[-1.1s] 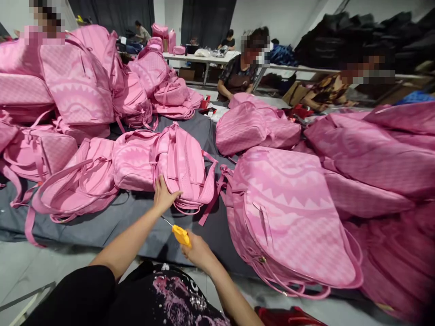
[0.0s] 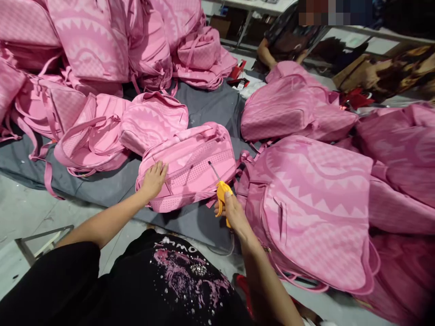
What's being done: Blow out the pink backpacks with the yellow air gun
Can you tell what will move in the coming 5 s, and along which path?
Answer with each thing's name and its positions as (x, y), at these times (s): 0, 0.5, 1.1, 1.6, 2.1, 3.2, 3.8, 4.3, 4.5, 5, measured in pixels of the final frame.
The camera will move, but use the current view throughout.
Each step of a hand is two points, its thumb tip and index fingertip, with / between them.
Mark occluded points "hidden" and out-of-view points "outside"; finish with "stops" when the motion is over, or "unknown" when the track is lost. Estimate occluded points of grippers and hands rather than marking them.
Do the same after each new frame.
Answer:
yellow air gun: (223, 193) (217, 186) (210, 177) (231, 215) (233, 243) (178, 237) (179, 226) (183, 230) (185, 236) (163, 248)
pink shark-print backpack: (189, 167) (185, 178) (184, 175) (180, 174) (180, 169) (186, 165) (188, 160) stops
left hand: (166, 182)/(168, 169) (140, 169)/(142, 175) (153, 184)/(156, 172) (171, 222)/(181, 204) (172, 192)/(173, 195) (151, 169)/(154, 173) (153, 163)/(164, 174) (154, 160)/(169, 173) (155, 161)/(169, 172) (162, 174)/(169, 173)

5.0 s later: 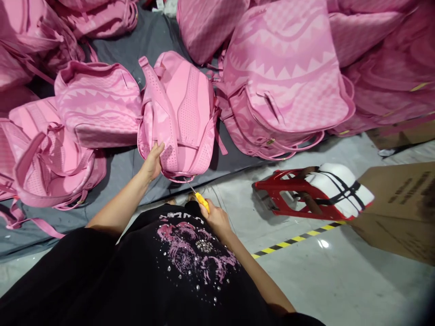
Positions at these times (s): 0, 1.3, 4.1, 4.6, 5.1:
yellow air gun: (202, 201) (219, 181) (217, 186) (196, 182) (220, 188)
pink shark-print backpack: (178, 118) (173, 125) (184, 143) (192, 139) (192, 143)
left hand: (162, 139)/(168, 136) (163, 166)/(164, 168) (182, 118)/(171, 132) (185, 113)/(173, 125) (188, 116)/(176, 127)
right hand: (198, 203)/(200, 202) (221, 184)/(216, 185) (214, 176)/(211, 189) (204, 172)/(196, 185) (213, 179)/(214, 190)

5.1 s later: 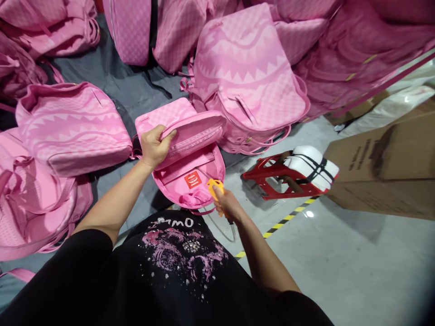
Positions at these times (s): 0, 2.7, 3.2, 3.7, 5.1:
yellow air gun: (215, 188) hidden hidden (255, 180) hidden
pink shark-print backpack: (182, 152) (345, 6) stops
pink shark-print backpack: (73, 129) (114, 125) (150, 124) (197, 122) (198, 145)
left hand: (176, 129)/(165, 141) (133, 156)/(134, 147) unknown

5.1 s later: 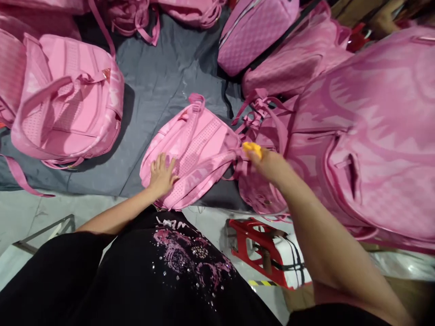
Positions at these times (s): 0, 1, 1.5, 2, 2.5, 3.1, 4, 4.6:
yellow air gun: hidden hidden (202, 213) (204, 210) (209, 220) (193, 209) (179, 205) (186, 172)
pink shark-print backpack: (190, 156) (194, 153) (197, 155) (196, 151) (188, 144) (180, 145) (165, 134) (153, 126)
left hand: (180, 179)/(177, 160) (193, 183)/(190, 167) (162, 162)/(168, 167) (160, 156)/(173, 163) (152, 149)/(170, 155) (171, 190)/(186, 177) unknown

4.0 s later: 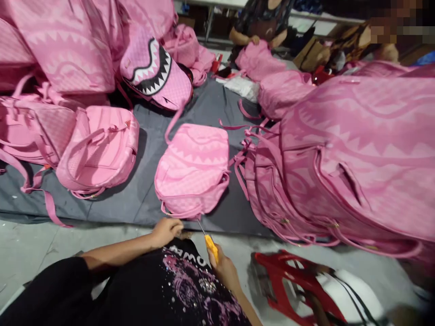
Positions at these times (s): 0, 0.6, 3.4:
yellow air gun: (211, 246) (218, 207) (196, 203)
pink shark-print backpack: (198, 173) (189, 167) (175, 164)
right hand: (211, 249)/(210, 247) (218, 212)/(223, 214) (200, 193)/(193, 206)

